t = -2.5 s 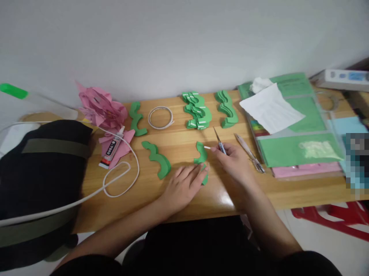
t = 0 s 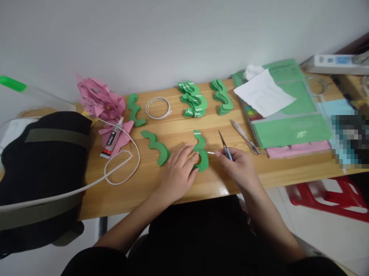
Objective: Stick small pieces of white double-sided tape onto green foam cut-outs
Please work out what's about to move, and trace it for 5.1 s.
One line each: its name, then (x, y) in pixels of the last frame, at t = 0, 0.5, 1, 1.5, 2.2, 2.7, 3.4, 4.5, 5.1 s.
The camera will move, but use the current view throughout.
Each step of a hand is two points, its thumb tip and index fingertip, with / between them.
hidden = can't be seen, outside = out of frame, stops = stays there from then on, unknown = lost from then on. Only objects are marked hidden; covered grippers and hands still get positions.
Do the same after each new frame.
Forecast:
blue-handled thread snips: (226, 149) (214, 148) (212, 148) (237, 147) (206, 166) (223, 141) (230, 152) (215, 158) (215, 154)
white double-sided tape roll: (158, 108) (158, 108) (158, 108) (158, 108) (158, 108) (159, 108) (192, 150) (190, 169) (190, 174)
small white tape strip: (211, 153) (202, 153) stops
left hand: (195, 167)/(199, 155) (198, 169)/(199, 156) (199, 168)/(201, 154) (195, 166)/(197, 149) (159, 164)/(159, 161) (160, 119)/(165, 120) (199, 163)/(197, 149) (201, 163)/(199, 157) (203, 170)/(200, 164)
right hand: (215, 152)/(219, 160) (207, 152)/(210, 159) (206, 151)/(209, 158) (226, 148)/(231, 158) (197, 170)/(205, 178) (215, 143)/(213, 151) (211, 155)/(205, 157) (219, 157)/(220, 176) (223, 156)/(223, 175)

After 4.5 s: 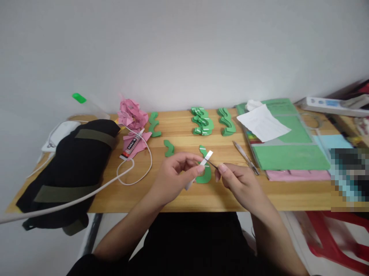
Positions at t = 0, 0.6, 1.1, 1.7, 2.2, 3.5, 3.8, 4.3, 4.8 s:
blue-handled thread snips: (216, 166) (216, 163) (226, 168) (216, 170) (216, 171) (217, 167) (224, 149) (229, 141) (229, 137)
white double-sided tape roll: (195, 173) (195, 177) (200, 175) (201, 183) (201, 187) (200, 187) (182, 133) (178, 128) (174, 122)
small white tape piece: hidden hidden (217, 154) (207, 156) (210, 157) (210, 149) (183, 102) (188, 108) (199, 128)
small white tape strip: hidden hidden hidden hidden hidden (214, 151) (213, 148) (211, 143) (209, 139)
left hand: (204, 168)/(204, 163) (206, 173)/(204, 169) (202, 169)/(199, 157) (206, 176)/(205, 160) (207, 177)/(207, 162) (210, 172)/(210, 153) (187, 122)/(182, 103) (188, 119)/(186, 109) (199, 155)/(196, 129)
right hand: (218, 164)/(219, 184) (222, 164)/(222, 183) (230, 170)/(226, 181) (219, 172)/(222, 187) (219, 171)/(225, 189) (218, 163)/(229, 184) (226, 146)/(230, 166) (233, 137)/(224, 158) (212, 138)/(212, 148)

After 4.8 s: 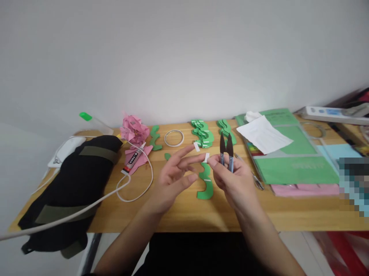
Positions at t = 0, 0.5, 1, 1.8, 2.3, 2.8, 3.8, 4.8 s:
blue-handled thread snips: (227, 155) (230, 164) (228, 167) (215, 170) (213, 163) (213, 164) (210, 184) (232, 196)
small white tape piece: (197, 146) (194, 144) (200, 144) (196, 141) (196, 141) (195, 142) (188, 144) (188, 169)
small white tape strip: (207, 157) (208, 167) (208, 166) (206, 156) (206, 155) (206, 158) (204, 177) (204, 199)
small white tape strip: hidden hidden hidden hidden hidden hidden (199, 160) (197, 179)
left hand: (197, 175)/(194, 147) (199, 167)/(195, 142) (207, 169)/(199, 143) (207, 158)/(196, 142) (208, 156)/(197, 142) (208, 158)/(197, 142) (199, 170)/(187, 144) (201, 197)/(188, 168)
right hand: (210, 156)/(211, 165) (209, 169)/(213, 176) (211, 169)/(210, 169) (219, 167)/(212, 185) (217, 164)/(214, 183) (216, 164)/(218, 186) (214, 188)/(219, 201) (222, 199)/(219, 203)

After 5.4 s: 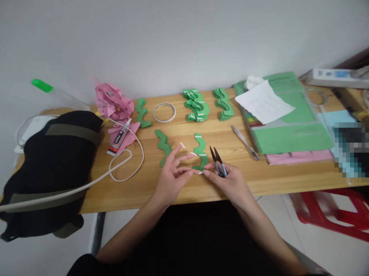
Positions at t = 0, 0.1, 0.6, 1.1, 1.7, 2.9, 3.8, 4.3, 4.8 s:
blue-handled thread snips: (219, 163) (219, 163) (226, 164) (210, 165) (208, 166) (227, 165) (219, 157) (226, 89) (225, 98)
green wavy foam cut-out: (201, 152) (201, 152) (201, 152) (201, 152) (201, 152) (201, 152) (203, 153) (208, 90) (197, 105)
small white tape piece: (183, 145) (182, 144) (178, 157) (180, 160) hidden hidden (187, 142) (157, 109) (164, 103)
small white tape strip: (201, 172) (200, 171) (207, 169) (193, 171) (193, 170) (195, 171) hidden hidden hidden
small white tape strip: (193, 154) (192, 154) (185, 159) hidden hidden hidden (196, 148) (168, 112) (183, 113)
left hand: (195, 170)/(181, 145) (194, 169)/(182, 145) (183, 182)/(175, 158) (185, 183)/(177, 158) (189, 186)/(182, 162) (195, 172)/(191, 147) (200, 173)/(187, 142) (179, 141)/(156, 109) (171, 130)/(166, 106)
right hand: (204, 171)/(205, 171) (203, 170)/(206, 174) (210, 168)/(213, 174) (197, 169)/(199, 176) (198, 171)/(198, 178) (216, 168)/(222, 178) (208, 161)/(214, 172) (214, 100)/(224, 108) (209, 106)/(213, 115)

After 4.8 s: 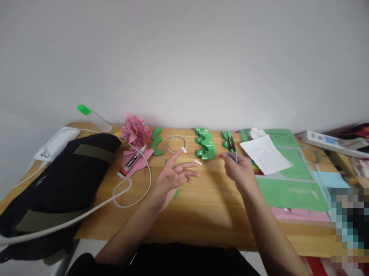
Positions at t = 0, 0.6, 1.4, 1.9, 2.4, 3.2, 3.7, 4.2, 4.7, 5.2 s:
blue-handled thread snips: (233, 150) (220, 177) (213, 175) (219, 178) (203, 185) (204, 184) (220, 175) (204, 170) stops
green wavy foam cut-out: (175, 192) (175, 192) (175, 192) (172, 180) (190, 189) (190, 184) (192, 181) stops
small white tape piece: (184, 150) (187, 169) (185, 169) hidden hidden hidden hidden hidden hidden hidden
small white tape strip: (198, 162) (201, 186) (197, 182) (206, 179) hidden hidden (205, 175) (194, 173) stops
left hand: (188, 178)/(183, 149) (195, 210)/(187, 167) (191, 207)/(183, 170) (174, 192)/(170, 171) (188, 197)/(180, 179) (175, 187)/(174, 169) (185, 194)/(188, 173) (192, 198)/(185, 170) stops
right hand: (219, 154)/(221, 161) (204, 182)/(207, 187) (199, 180)/(202, 185) (207, 182)/(208, 181) (197, 193)/(210, 174) (197, 192)/(217, 174) (207, 178)/(210, 181) (198, 175)/(200, 181) (197, 176)/(199, 181) (194, 175)/(201, 181)

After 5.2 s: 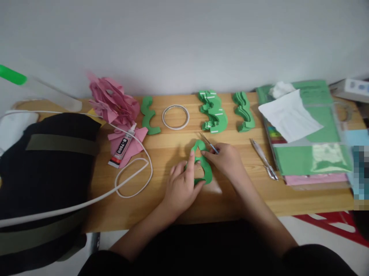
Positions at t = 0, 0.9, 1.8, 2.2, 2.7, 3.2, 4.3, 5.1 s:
blue-handled thread snips: (211, 146) (260, 193) (273, 201) (267, 199) (259, 208) (252, 200) (249, 198) (224, 201)
green wavy foam cut-out: (202, 161) (212, 179) stops
small white tape piece: hidden (241, 207) (238, 196) (239, 196) (245, 191) (247, 193) (252, 248) (217, 174)
left hand: (203, 178)/(194, 150) (234, 238)/(235, 202) (230, 200)/(230, 203) (236, 199)/(235, 202) (247, 200)/(240, 196) (247, 198)/(243, 199) (255, 241)/(241, 235) (212, 204)/(220, 180)
right hand: (202, 152)/(210, 157) (247, 207)/(240, 198) (254, 208)/(239, 200) (251, 203)/(238, 200) (276, 211)/(246, 218) (269, 209)/(249, 218) (260, 208)/(249, 220) (220, 208)/(226, 204)

